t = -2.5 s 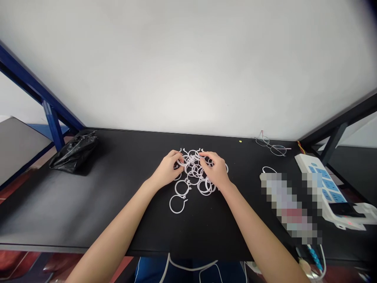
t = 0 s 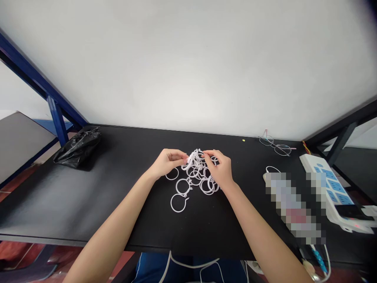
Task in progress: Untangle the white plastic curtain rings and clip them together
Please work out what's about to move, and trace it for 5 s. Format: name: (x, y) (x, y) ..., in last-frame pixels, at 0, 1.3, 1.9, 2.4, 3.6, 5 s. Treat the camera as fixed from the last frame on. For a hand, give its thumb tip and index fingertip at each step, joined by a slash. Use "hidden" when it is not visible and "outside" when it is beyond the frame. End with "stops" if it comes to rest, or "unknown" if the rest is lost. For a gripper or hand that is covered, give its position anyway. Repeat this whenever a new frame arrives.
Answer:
left hand: (189, 161)/(190, 159) (177, 158)/(184, 154) (177, 157)/(184, 154) (177, 156)/(184, 154) (178, 153)/(184, 153) (191, 162)/(187, 160)
right hand: (206, 155)/(202, 155) (203, 160)/(206, 163) (203, 155)/(203, 156) (206, 151)/(204, 155) (214, 161)/(207, 153) (189, 167)/(189, 168)

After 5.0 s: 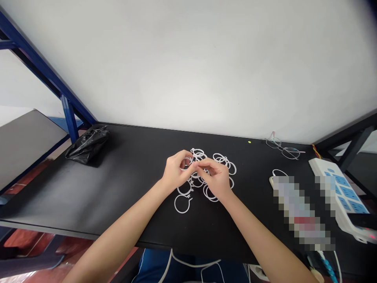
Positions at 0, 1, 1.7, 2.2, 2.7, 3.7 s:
left hand: (197, 163)/(193, 161) (192, 158)/(197, 166) (186, 158)/(191, 172) (186, 156)/(191, 172) (188, 155)/(192, 172) (188, 154)/(191, 174)
right hand: (195, 167)/(195, 168) (198, 174)/(195, 180) (198, 175)/(198, 187) (197, 176)/(195, 186) (198, 177)/(197, 186) (197, 176)/(200, 189)

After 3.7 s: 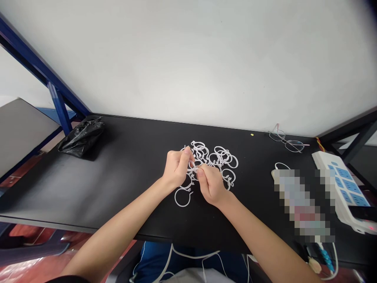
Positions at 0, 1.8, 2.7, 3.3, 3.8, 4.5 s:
white plastic curtain ring: (191, 164) hidden (143, 151) stops
white plastic curtain ring: hidden (177, 162) (180, 163) (186, 154) (191, 150) (190, 145)
left hand: (190, 147)/(192, 168) (153, 142)/(150, 138) (186, 167)/(184, 161) (197, 160)/(196, 156) (198, 158)/(195, 151) (194, 155)/(192, 152)
right hand: (199, 170)/(203, 183) (239, 153)/(230, 166) (226, 157)/(225, 171) (192, 166)/(198, 168) (199, 162)/(196, 156) (197, 164)/(195, 163)

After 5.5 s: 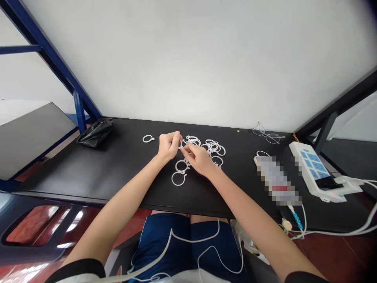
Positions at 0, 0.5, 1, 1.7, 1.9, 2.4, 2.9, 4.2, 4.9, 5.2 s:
left hand: (179, 133)/(182, 144) (179, 131)/(182, 145) (182, 134)/(184, 146) (180, 137)/(182, 147) (180, 138)/(182, 148) (181, 138)/(184, 147) (182, 137)/(184, 147) (188, 137)/(186, 147) (191, 139)/(186, 146) (191, 139)/(186, 146)

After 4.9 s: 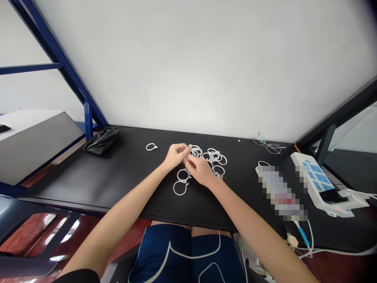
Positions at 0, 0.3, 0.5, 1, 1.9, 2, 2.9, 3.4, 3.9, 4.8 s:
left hand: (193, 148)/(188, 156) (193, 149)/(188, 155) (193, 149)/(188, 155) (193, 149)/(188, 156) (193, 148)/(188, 156) (193, 148)/(188, 156) (194, 149)/(188, 156) (192, 148)/(189, 157) (190, 145)/(187, 158) (160, 141)/(156, 145)

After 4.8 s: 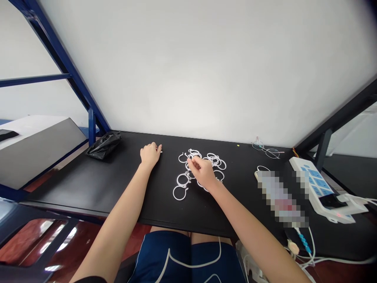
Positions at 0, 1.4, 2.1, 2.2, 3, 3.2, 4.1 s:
white plastic curtain ring: (180, 193) (180, 193) (174, 183) (179, 182) stops
right hand: (189, 160)/(195, 169) (181, 177)/(182, 173) (176, 184)/(178, 180) (178, 181)/(179, 179) (181, 176)/(182, 180) stops

